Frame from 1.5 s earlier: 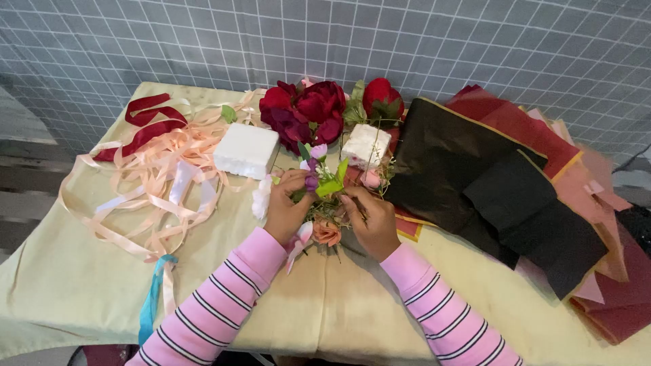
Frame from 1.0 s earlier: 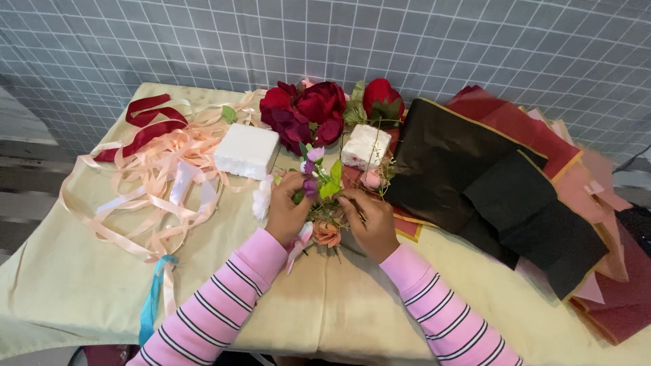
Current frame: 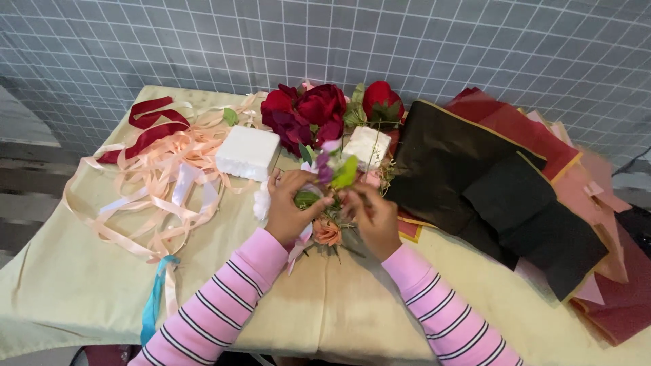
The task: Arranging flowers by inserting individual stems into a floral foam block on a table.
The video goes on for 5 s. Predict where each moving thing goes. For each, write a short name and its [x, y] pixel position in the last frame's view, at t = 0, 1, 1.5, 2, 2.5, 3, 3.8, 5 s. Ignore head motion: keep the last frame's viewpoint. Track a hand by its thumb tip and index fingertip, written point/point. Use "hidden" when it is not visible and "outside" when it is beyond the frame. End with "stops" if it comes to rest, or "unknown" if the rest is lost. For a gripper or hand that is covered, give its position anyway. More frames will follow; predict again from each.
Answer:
purple flower sprig with bright green leaves: [335, 169] [322, 176] [330, 172] [308, 167] [297, 165] [294, 171] stops
pink rose stem with wispy greenery: [372, 178] [372, 178] [372, 178] [372, 178] [372, 178] [372, 178] [372, 178] [358, 185]
left hand: [331, 197]/[321, 188] [324, 192]/[319, 192] [323, 189]/[315, 188] [298, 171]/[293, 169] [269, 158]/[271, 149] [311, 175]/[298, 135] [312, 190]/[305, 165] [300, 173]/[304, 153]
right hand: [347, 196]/[342, 192] [343, 199]/[335, 198] [353, 193]/[345, 190] [339, 202]/[331, 195] [338, 205]/[329, 193] [335, 213]/[326, 198] [335, 212]/[327, 203] [362, 199]/[368, 182]

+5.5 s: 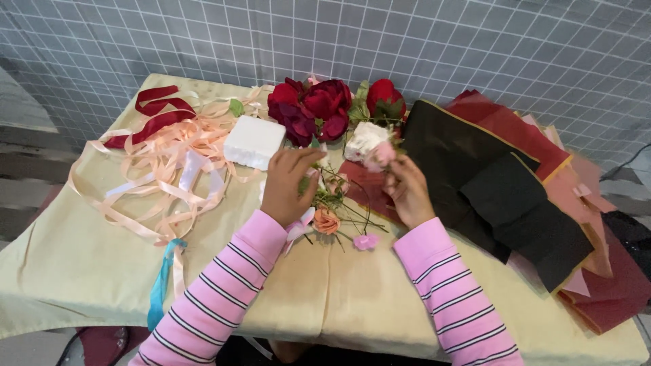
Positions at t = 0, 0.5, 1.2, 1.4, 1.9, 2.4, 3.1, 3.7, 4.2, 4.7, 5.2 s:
pink rose stem with wispy greenery: [382, 155] [436, 138] [380, 170] [383, 165] stops
small lilac-pink flower: [365, 242] [365, 242] [369, 216] [347, 186] [350, 181] [355, 176] [352, 181] [352, 178] [350, 179] [351, 176] [347, 171]
left hand: [318, 174]/[326, 157] [321, 178]/[330, 170] [367, 222]/[374, 218] [351, 198]/[346, 190] [347, 191]/[344, 191] [348, 190]/[346, 188] [349, 192]/[342, 194] [343, 185]/[344, 189] [347, 188]/[339, 193] [342, 183]/[340, 194] [339, 180]/[321, 184]
right hand: [391, 164]/[391, 161] [431, 157]/[435, 147] [396, 171]/[388, 154] [360, 198]/[358, 184] [362, 184]/[354, 195] [348, 186]/[354, 198] [365, 184]/[364, 201] [364, 183]/[363, 200] [349, 189]/[357, 201] [368, 181]/[361, 197] [358, 185]/[358, 191]

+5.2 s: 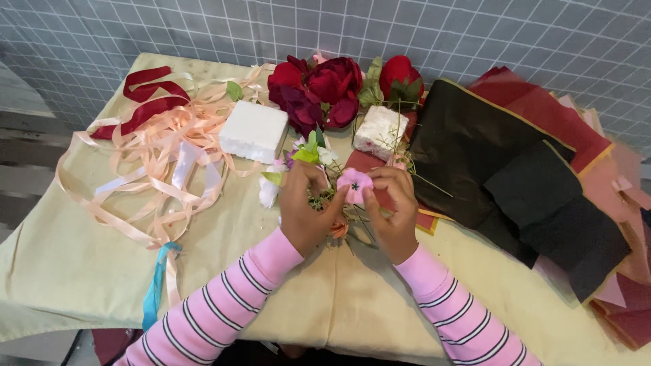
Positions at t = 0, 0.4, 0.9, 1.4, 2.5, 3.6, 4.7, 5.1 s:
left hand: [345, 182]/[324, 187] [357, 196]/[344, 200] [352, 192]/[343, 199] [354, 196]/[347, 199] [350, 185]/[348, 195] [348, 188]/[345, 197] [353, 187]/[350, 195] [353, 190]/[346, 199]
right hand: [367, 186]/[367, 192] [360, 191]/[356, 198] [358, 189]/[352, 199] [362, 187]/[361, 193] [362, 190]/[361, 189] [359, 186]/[356, 185] [362, 189]/[365, 188] [358, 186]/[359, 187]

